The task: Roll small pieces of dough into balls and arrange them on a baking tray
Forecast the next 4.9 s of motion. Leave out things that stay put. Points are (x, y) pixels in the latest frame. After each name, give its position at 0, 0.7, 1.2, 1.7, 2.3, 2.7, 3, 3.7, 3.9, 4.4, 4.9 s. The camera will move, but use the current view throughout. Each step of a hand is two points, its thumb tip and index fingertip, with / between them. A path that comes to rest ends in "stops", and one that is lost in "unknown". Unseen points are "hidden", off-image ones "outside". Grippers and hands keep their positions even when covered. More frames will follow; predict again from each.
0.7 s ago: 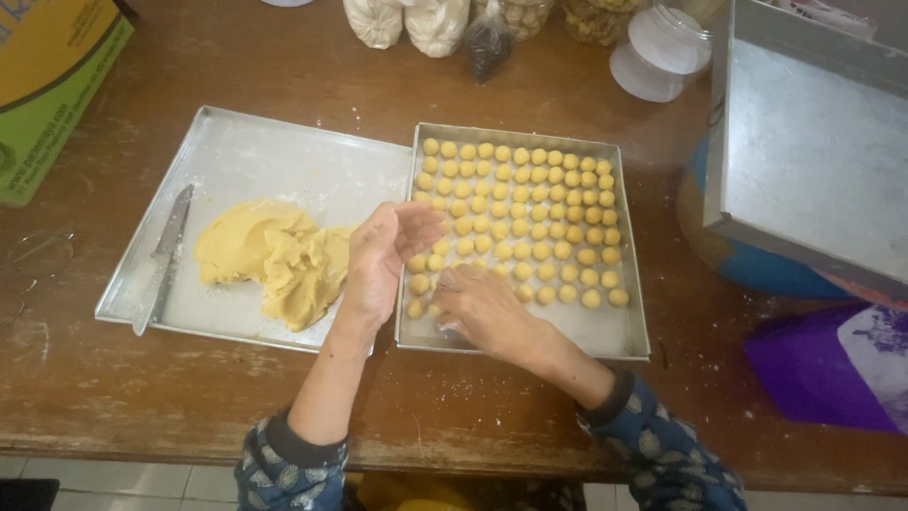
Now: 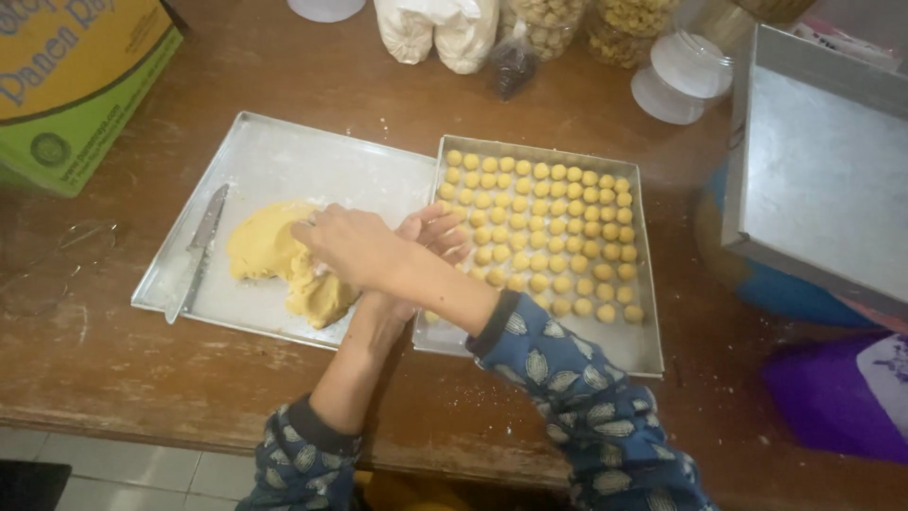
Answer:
small yellow dough ball: hidden (330, 205) (458, 237) (467, 239) (457, 241) (461, 245) (470, 242) (465, 251) (474, 250) (453, 248) hidden
left hand: (413, 224)/(433, 210) (407, 226)/(417, 210) (454, 232)/(451, 225) (463, 243)/(460, 224) (450, 239)/(444, 218) (450, 238)/(454, 235) (470, 250)/(479, 225) (459, 246)/(468, 256) (467, 244)/(481, 251) (451, 231)/(461, 225) (438, 235)/(444, 210)
right hand: (320, 267)/(308, 242) (318, 226)/(313, 179) (462, 265)/(453, 229) (469, 250)/(468, 238) (455, 257)/(452, 237) (459, 256)/(465, 228) (468, 247)/(471, 235) (462, 291)/(452, 228) (459, 274)/(456, 252) (470, 233)/(473, 192) (330, 206)/(312, 156)

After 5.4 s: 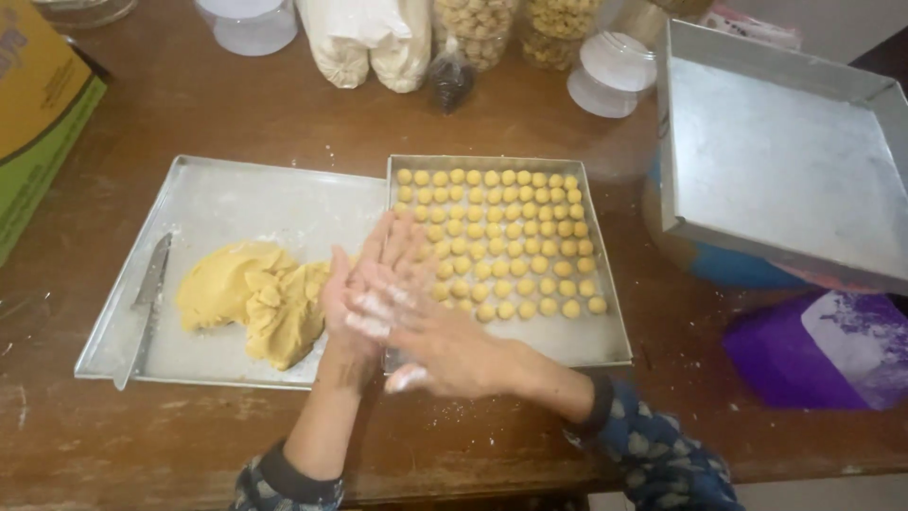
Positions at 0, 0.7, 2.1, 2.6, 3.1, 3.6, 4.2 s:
small yellow dough ball: hidden hidden (433, 282) (446, 325) (441, 333) (443, 334) hidden
left hand: (332, 241)/(390, 212) (310, 241)/(379, 205) (389, 254)/(458, 263) (332, 239)/(379, 223) (340, 243)/(378, 227) (342, 242)/(379, 225) (397, 262)/(401, 243)
right hand: (380, 395)/(350, 321) (397, 390)/(359, 348) (418, 307)/(417, 269) (446, 340)/(442, 322) (445, 349)/(449, 335) (464, 337)/(453, 334) (283, 310)/(265, 282)

